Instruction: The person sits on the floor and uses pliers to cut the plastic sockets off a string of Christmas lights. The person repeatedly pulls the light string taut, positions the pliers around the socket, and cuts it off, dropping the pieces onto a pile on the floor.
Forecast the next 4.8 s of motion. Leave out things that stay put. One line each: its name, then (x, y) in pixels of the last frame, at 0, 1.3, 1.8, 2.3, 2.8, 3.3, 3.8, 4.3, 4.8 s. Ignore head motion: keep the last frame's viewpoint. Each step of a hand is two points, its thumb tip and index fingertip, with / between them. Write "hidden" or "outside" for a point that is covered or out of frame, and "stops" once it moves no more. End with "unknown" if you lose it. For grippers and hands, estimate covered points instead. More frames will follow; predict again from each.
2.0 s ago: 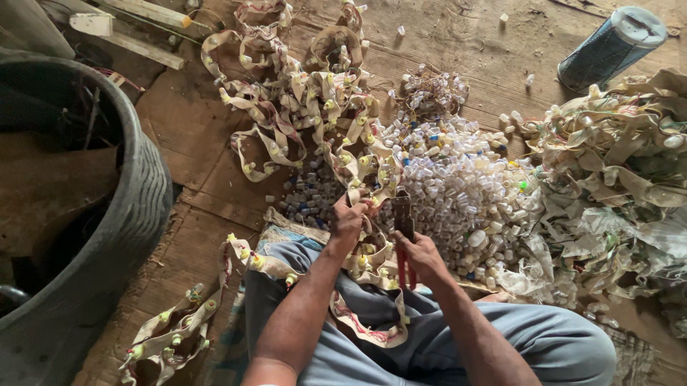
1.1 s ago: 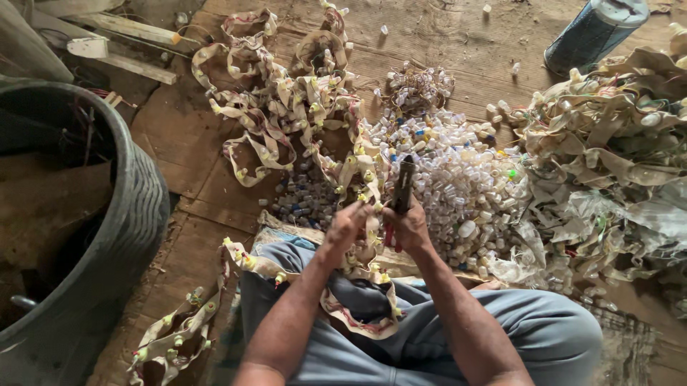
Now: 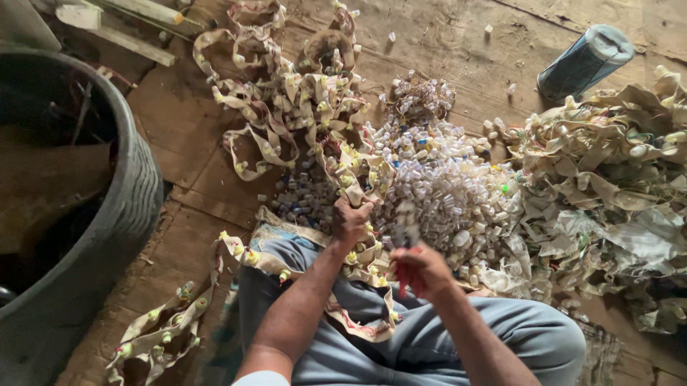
red-handled pliers: (407, 249) (391, 243) (405, 245) (419, 224) (426, 203) (466, 204) (417, 209) (430, 208) (410, 216)
beige light string with yellow sockets: (356, 195) (359, 191) (353, 193) (370, 196) (376, 201) (364, 200) (378, 207) (376, 207) (365, 199)
left hand: (370, 203)/(368, 201) (374, 202)/(370, 202) (364, 200)/(361, 198) (376, 220)/(378, 221) (397, 240)/(389, 238) (375, 207)/(376, 209) (395, 221)/(396, 222) (395, 223)/(396, 224) (375, 202)/(379, 204)
right hand: (401, 249)/(401, 247) (391, 264)/(387, 259) (402, 243)/(393, 257) (414, 241)/(408, 240) (409, 216)/(418, 209) (435, 210)/(440, 211) (405, 224)/(414, 209) (411, 219)/(424, 206) (409, 233)/(412, 214)

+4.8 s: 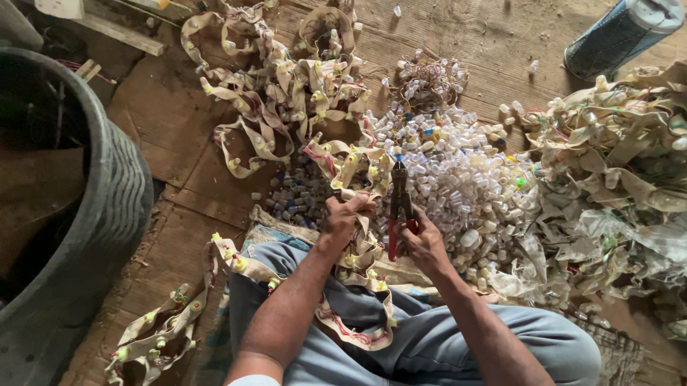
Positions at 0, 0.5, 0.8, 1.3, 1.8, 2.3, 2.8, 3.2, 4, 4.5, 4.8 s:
red-handled pliers: (400, 209) (389, 233) (388, 232) (386, 233) (388, 234) (389, 235) (413, 217) (424, 204) (420, 205) (414, 206) (405, 223)
beige light string with yellow sockets: (354, 193) (351, 191) (350, 190) (349, 189) (351, 190) (350, 190) (356, 191) (369, 205) (367, 201) (364, 200) (354, 191)
left hand: (364, 196)/(368, 197) (359, 194)/(359, 194) (361, 195)/(352, 202) (359, 192)/(357, 199) (363, 197)/(364, 200) (361, 197)/(366, 197) (366, 209)/(364, 216) (380, 240)/(379, 241) (384, 219)/(389, 214) (383, 211)/(383, 216) (366, 195)/(364, 197)
right hand: (399, 227)/(402, 206) (392, 252)/(391, 227) (391, 252)/(389, 228) (388, 252)/(388, 226) (390, 253)/(387, 228) (379, 242)/(387, 257) (406, 228)/(403, 233) (408, 215)/(409, 209) (401, 219)/(409, 210) (400, 220)/(407, 209) (397, 227)/(396, 222)

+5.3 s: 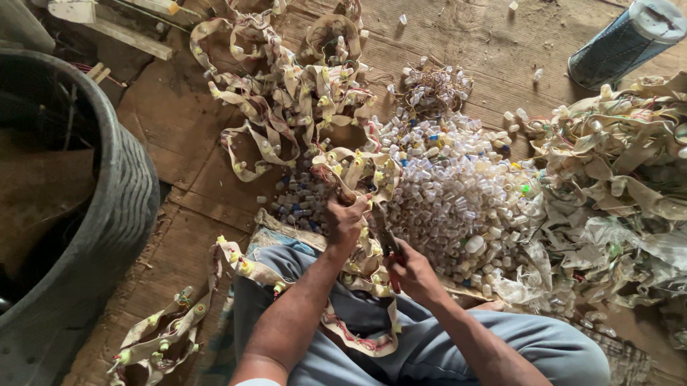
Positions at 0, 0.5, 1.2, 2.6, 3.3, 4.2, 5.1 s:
red-handled pliers: (389, 247) (388, 246) (411, 235) (427, 219) (427, 220) (391, 248) (391, 249)
beige light string with yellow sockets: (353, 195) (355, 196) (360, 196) (382, 214) (373, 209) (359, 199) (361, 200)
left hand: (367, 196)/(365, 195) (370, 200)/(359, 198) (366, 209)/(373, 204) (399, 227)/(402, 227) (389, 221)/(386, 221) (373, 202)/(368, 206) (374, 206)/(365, 211)
right hand: (388, 262)/(385, 241) (385, 258)/(384, 238) (403, 234)/(407, 248) (412, 229)/(415, 221) (411, 227)/(415, 224) (387, 259)/(388, 258) (387, 263)/(385, 253)

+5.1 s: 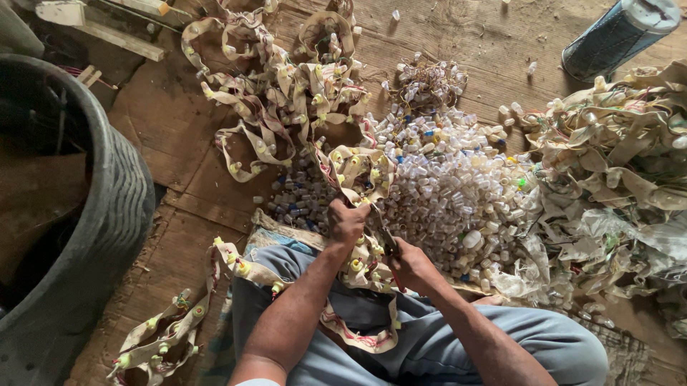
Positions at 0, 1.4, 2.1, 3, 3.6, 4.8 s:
red-handled pliers: (389, 244) (410, 228) (414, 213) (403, 232) (391, 240) (392, 245)
beige light string with yellow sockets: (355, 196) (363, 203) (371, 205) (353, 194) stops
left hand: (369, 201)/(360, 207) (374, 226)/(375, 225) (388, 222)/(391, 222) (366, 195)/(362, 195) (367, 197)/(363, 197) (370, 204)/(367, 200)
right hand: (385, 259)/(383, 249) (403, 224)/(398, 224) (398, 221)/(405, 217) (399, 240)/(398, 240) (388, 254)/(384, 235) (381, 250)/(386, 253)

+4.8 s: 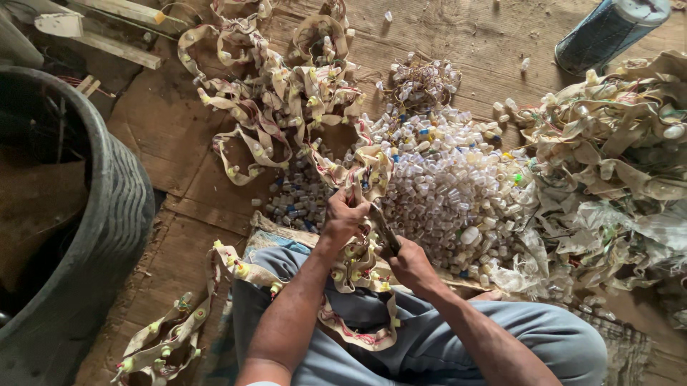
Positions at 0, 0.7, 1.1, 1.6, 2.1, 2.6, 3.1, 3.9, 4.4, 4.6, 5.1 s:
red-handled pliers: (390, 242) (411, 224) (419, 212) (413, 214) (415, 220) (425, 217) (424, 226) (402, 241) (408, 249) (413, 252) (402, 242)
beige light string with yellow sockets: (354, 191) (357, 200) (371, 209) (375, 206) (368, 201) (357, 193) (355, 192) (363, 189) (366, 191) (368, 191) (360, 189)
left hand: (367, 203)/(364, 199) (362, 208)/(377, 213) (381, 228)/(391, 236) (388, 217)/(392, 214) (382, 211)/(380, 205) (371, 200)/(368, 200) (367, 198)/(363, 195) (373, 203)/(368, 201) (374, 212)/(373, 204) (373, 213)/(375, 201) (373, 199)/(371, 193)
right hand: (379, 248)/(384, 251) (404, 220)/(399, 222) (405, 218)/(406, 208) (399, 226)/(403, 216) (402, 223)/(408, 211) (428, 227)/(425, 206) (418, 243)/(411, 239) (400, 260)/(393, 246) (412, 269)/(416, 271) (415, 271)/(421, 275) (391, 248)/(399, 264)

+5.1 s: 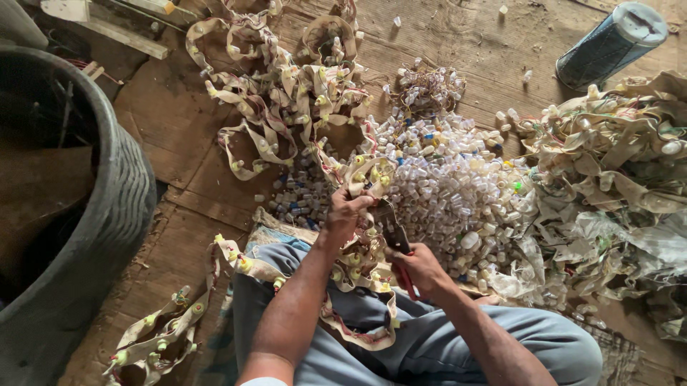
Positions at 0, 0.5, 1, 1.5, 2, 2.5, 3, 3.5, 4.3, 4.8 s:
red-handled pliers: (398, 243) (398, 247) (403, 240) (396, 249) (396, 250) (395, 243) (414, 232) (414, 217) (440, 252) (440, 252)
beige light string with yellow sockets: (359, 189) (356, 189) (355, 190) (360, 190) (359, 189) (361, 190) (347, 190) (346, 185) (391, 203) (383, 200)
left hand: (371, 199)/(369, 193) (364, 198)/(362, 194) (364, 200)/(363, 198) (366, 204)/(365, 199) (368, 212)/(371, 202) (366, 206)/(365, 198) (354, 191)/(347, 187) (342, 185)/(348, 180) (398, 214)/(403, 204) (396, 205)/(386, 196)
right hand: (387, 249)/(394, 265) (390, 253)/(395, 265) (399, 259)/(395, 253) (401, 270)/(396, 268) (400, 267)/(397, 268) (384, 251)/(398, 268) (407, 236)/(403, 241) (413, 223)/(410, 227) (410, 211)/(407, 199) (414, 205)/(409, 205)

